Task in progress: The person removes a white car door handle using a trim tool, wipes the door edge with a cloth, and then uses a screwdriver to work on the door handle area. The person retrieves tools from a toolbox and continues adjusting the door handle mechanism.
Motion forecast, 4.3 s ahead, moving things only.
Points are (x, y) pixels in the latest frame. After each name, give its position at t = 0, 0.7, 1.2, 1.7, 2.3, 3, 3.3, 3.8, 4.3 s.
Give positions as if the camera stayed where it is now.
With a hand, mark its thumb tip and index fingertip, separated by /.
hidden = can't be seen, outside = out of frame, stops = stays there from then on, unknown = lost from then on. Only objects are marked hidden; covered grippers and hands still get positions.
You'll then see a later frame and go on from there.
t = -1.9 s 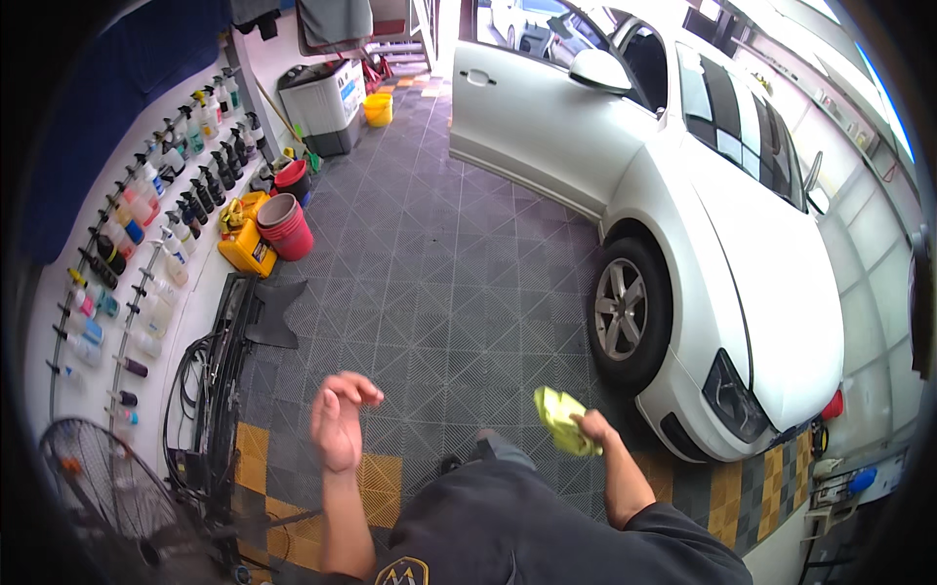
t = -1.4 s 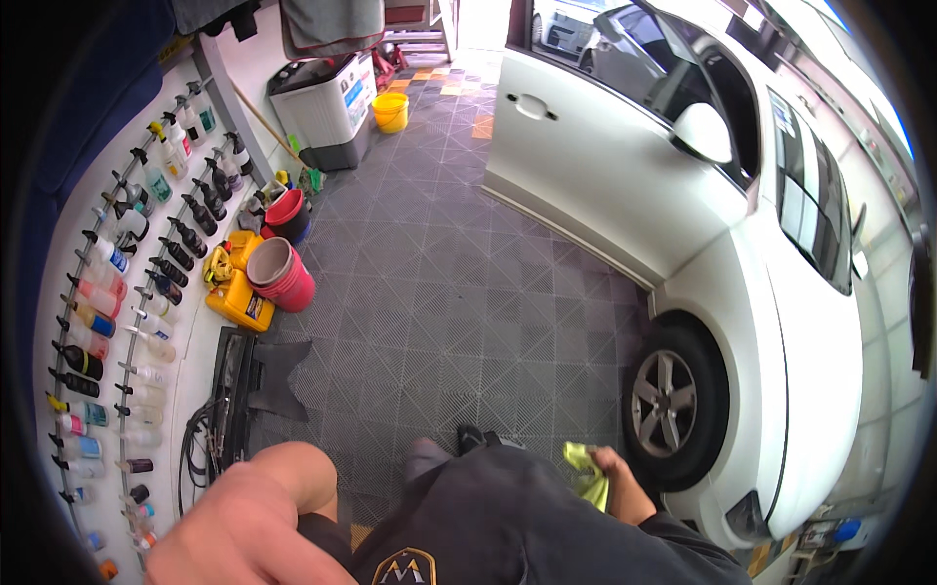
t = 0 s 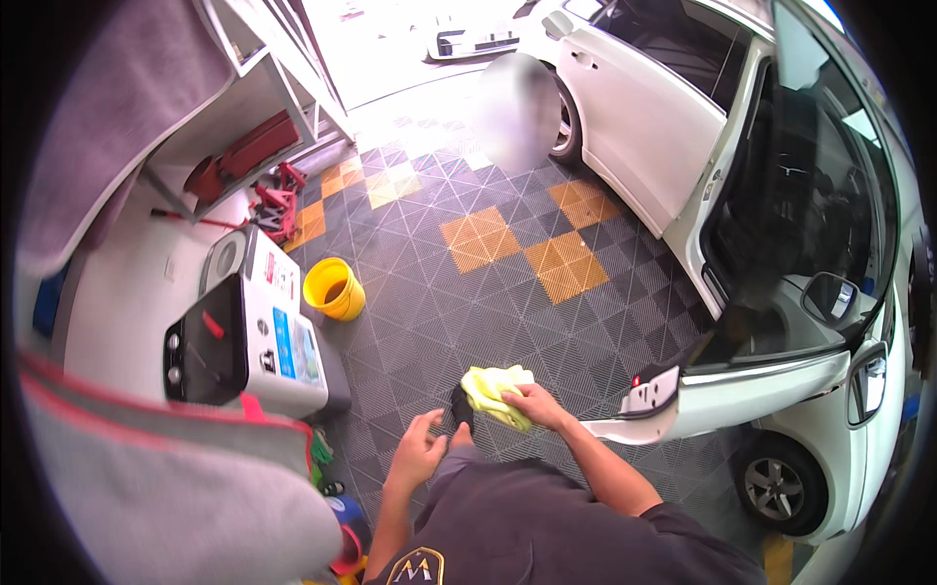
yellow-green microfiber cloth: (496, 393) (575, 255) (640, 172) (711, 193) (728, 198) (715, 200) stops
left hand: (443, 438)/(439, 409) (567, 244)/(572, 246) (651, 174)/(653, 176) (697, 181)/(698, 188) (700, 205)/(700, 207) (699, 212)/(701, 214) (702, 202)/(699, 204) (696, 225)/(693, 229) (699, 211)/(694, 215)
right hand: (503, 396)/(500, 399) (603, 268)/(594, 270) (647, 181)/(647, 182) (729, 194)/(728, 193) (710, 192)/(710, 199) (720, 206)/(718, 206) (700, 201)/(696, 206) (700, 221)/(692, 228) (701, 206)/(695, 205)

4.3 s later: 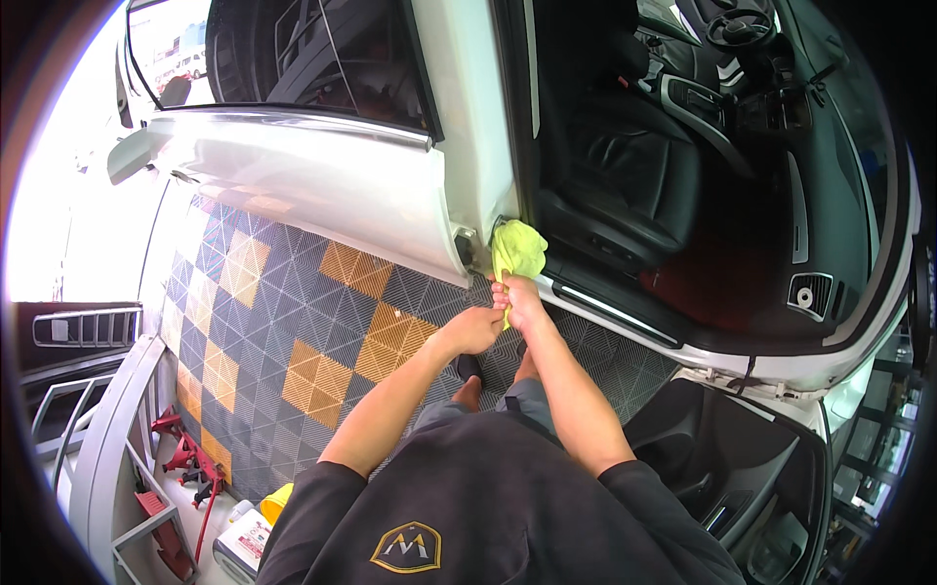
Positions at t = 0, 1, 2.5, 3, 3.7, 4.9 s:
white car front passenger door: (735, 475) (735, 475) (735, 475) (735, 475) (630, 576) (619, 361)
left hand: (500, 323)/(496, 327) (502, 350)/(495, 354) (326, 406)/(325, 407) (353, 389)/(351, 390) (311, 415)/(311, 411) (293, 446)/(295, 446)
right hand: (501, 268)/(491, 276) (485, 263)/(478, 277) (533, 362)/(530, 366) outside outside (439, 360)/(446, 359)

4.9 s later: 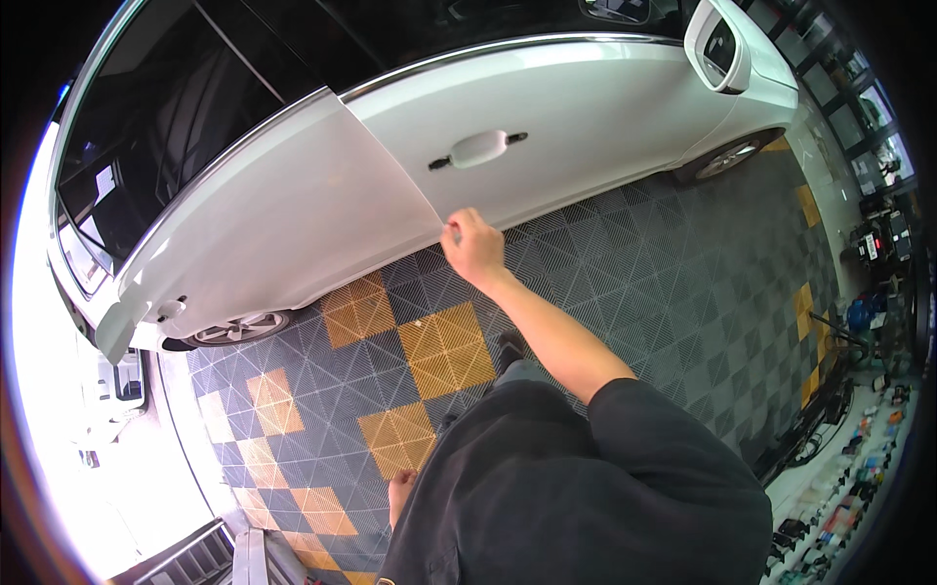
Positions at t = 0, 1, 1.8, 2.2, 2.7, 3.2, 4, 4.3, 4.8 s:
white car front passenger door: (549, 114) (515, 106) (544, 89) (548, 88) (549, 90) (544, 88) (536, 93) (532, 98) (532, 107)
left hand: (411, 472)/(413, 473) (430, 462)/(434, 464) (458, 497)/(462, 498) (437, 490)/(441, 489) (435, 492)/(439, 491) (443, 492)/(447, 493) (440, 486)/(443, 488) (421, 487)/(424, 488) (402, 488)/(406, 490)
right hand: (448, 229)/(453, 225) (459, 194)/(447, 157) (494, 161)/(493, 156) (499, 158)/(498, 154) (483, 152)/(486, 150) (482, 151)/(487, 150) (475, 179)/(461, 149) (448, 197)/(462, 155) (450, 189)/(470, 156)

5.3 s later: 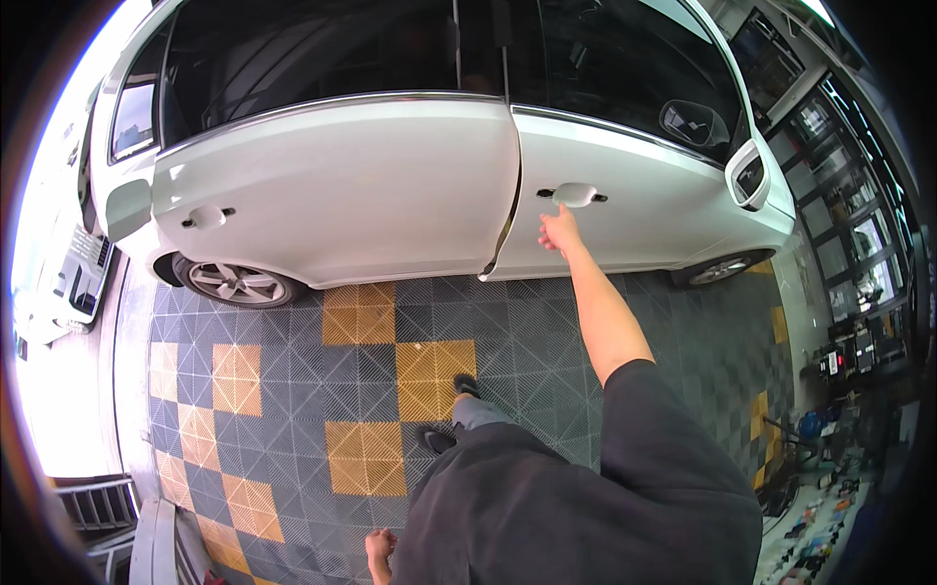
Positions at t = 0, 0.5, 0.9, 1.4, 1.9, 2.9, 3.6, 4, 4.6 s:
left hand: (385, 529)/(391, 534) (356, 482)/(360, 485) (363, 472)/(367, 478) (270, 460)/(280, 469) (186, 405)/(189, 399) (121, 230)/(121, 208) (130, 219)/(126, 208) (158, 201)/(160, 207) (166, 193)/(176, 195)
right hand: (543, 216)/(558, 205) (519, 216)/(552, 208) (530, 206)/(538, 216) (481, 232)/(480, 239) (284, 304)/(288, 310) (129, 235)/(136, 228) (121, 238)/(132, 226) (174, 371)/(187, 379) (139, 424)/(139, 422)

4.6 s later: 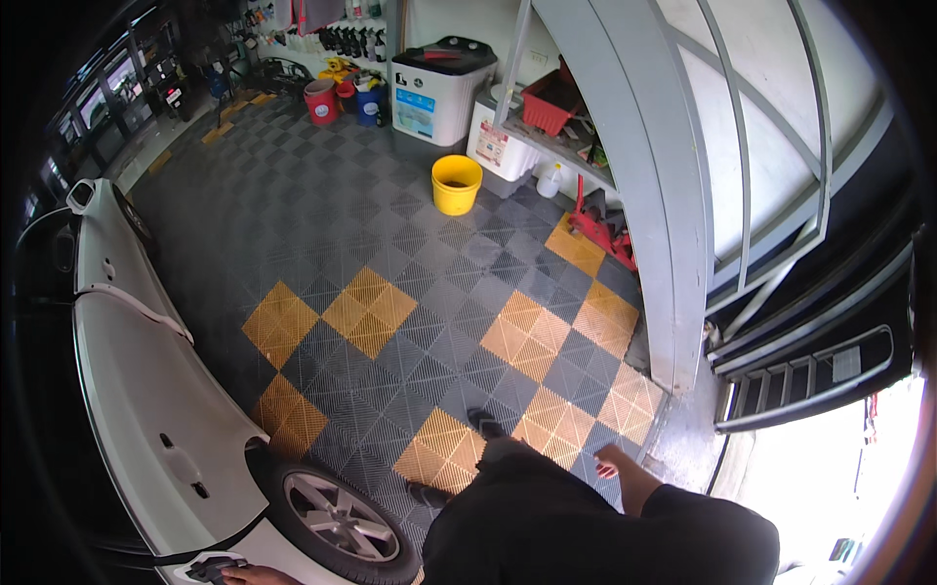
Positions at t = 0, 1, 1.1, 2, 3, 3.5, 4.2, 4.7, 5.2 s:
left hand: (219, 569)/(222, 563) (510, 531)/(504, 524) (508, 557)/(501, 553) (441, 490)/(442, 486) (304, 297)/(306, 296) (443, 375)/(448, 380) (575, 334)/(576, 330) (611, 499)/(607, 499) outside
right hand: (592, 459)/(592, 463) (554, 392)/(553, 387) (522, 410)/(523, 406) (577, 390)/(580, 393) (449, 220)/(456, 225) (395, 186)/(397, 189) (401, 378)/(403, 378) (439, 519)/(432, 514) outside

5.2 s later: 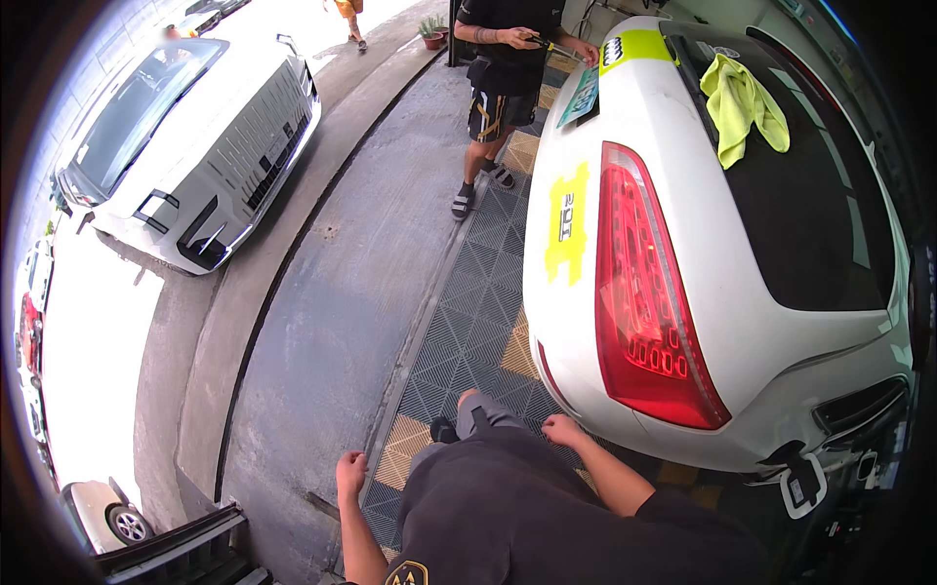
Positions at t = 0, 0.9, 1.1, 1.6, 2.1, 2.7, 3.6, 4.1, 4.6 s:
left hand: (361, 455)/(362, 454) (327, 186)/(330, 190) (366, 116)/(368, 120) (463, 56)/(465, 60) (448, 48)/(448, 52) outside (663, 4)/(673, 5) (662, 44)/(659, 44) (658, 49)/(658, 48)
right hand: (540, 427)/(544, 425) (458, 256)/(462, 264) (453, 198)/(453, 205) (446, 162)/(443, 166) (480, 95)/(479, 98) (518, 81)/(516, 84) (622, 71)/(618, 75) (672, 91)/(670, 91) (696, 96)/(693, 98)

